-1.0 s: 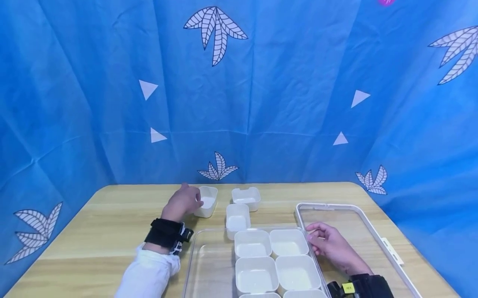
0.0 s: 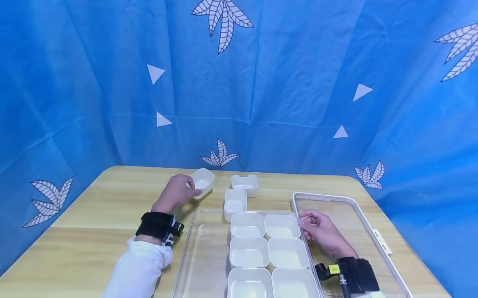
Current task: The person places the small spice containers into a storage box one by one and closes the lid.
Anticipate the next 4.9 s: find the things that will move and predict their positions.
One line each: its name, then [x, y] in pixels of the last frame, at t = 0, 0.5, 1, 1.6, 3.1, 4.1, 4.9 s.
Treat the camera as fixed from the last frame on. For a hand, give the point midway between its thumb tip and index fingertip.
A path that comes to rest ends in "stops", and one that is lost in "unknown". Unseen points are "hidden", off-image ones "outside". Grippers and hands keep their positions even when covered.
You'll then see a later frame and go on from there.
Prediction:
small white square container: [202, 183] [203, 182] [210, 186] [209, 189] [215, 207] [211, 218] [211, 225]
left hand: [191, 192] [187, 191] [192, 194] [191, 197] [193, 215] [189, 226] [189, 234]

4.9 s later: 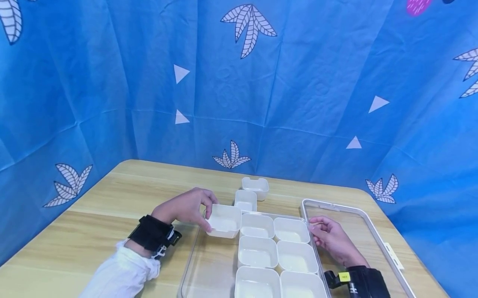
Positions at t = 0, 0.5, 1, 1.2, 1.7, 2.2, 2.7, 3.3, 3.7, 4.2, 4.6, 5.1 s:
left hand: [202, 228] [202, 228] [201, 228] [201, 228] [205, 227] [215, 214] [193, 203] [203, 214] stops
right hand: [305, 226] [305, 226] [305, 225] [304, 225] [305, 225] [306, 226] [315, 223] [305, 196] [277, 183] [266, 181] [261, 182] [261, 184]

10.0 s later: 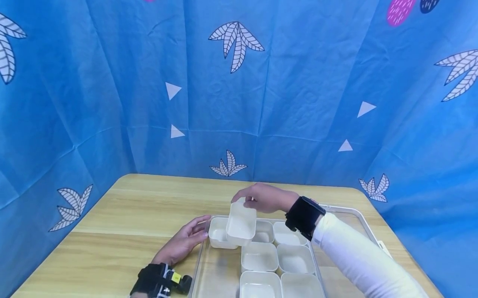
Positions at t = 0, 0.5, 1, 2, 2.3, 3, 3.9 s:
small white square container: [241, 222] [238, 233] [236, 240] [228, 247] [223, 249] [222, 258] [221, 261]
right hand: [234, 205] [222, 216] [219, 224] [206, 232] [202, 235] [204, 243] [199, 243]

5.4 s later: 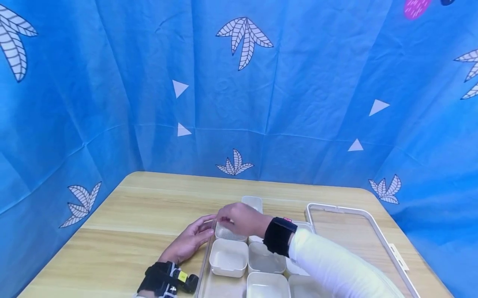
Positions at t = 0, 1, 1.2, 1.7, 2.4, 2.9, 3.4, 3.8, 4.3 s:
right hand: [214, 223] [254, 215] [258, 215] [263, 211] [260, 212] [261, 210] [261, 204] stops

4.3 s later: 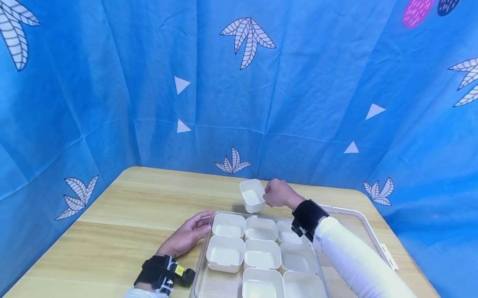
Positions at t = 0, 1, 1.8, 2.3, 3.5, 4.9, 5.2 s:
small white square container: [252, 196] [252, 199] [250, 204] [244, 212] [230, 243] [224, 273] [222, 277]
right hand: [261, 199] [260, 199] [258, 203] [253, 209] [241, 233] [232, 257] [230, 260]

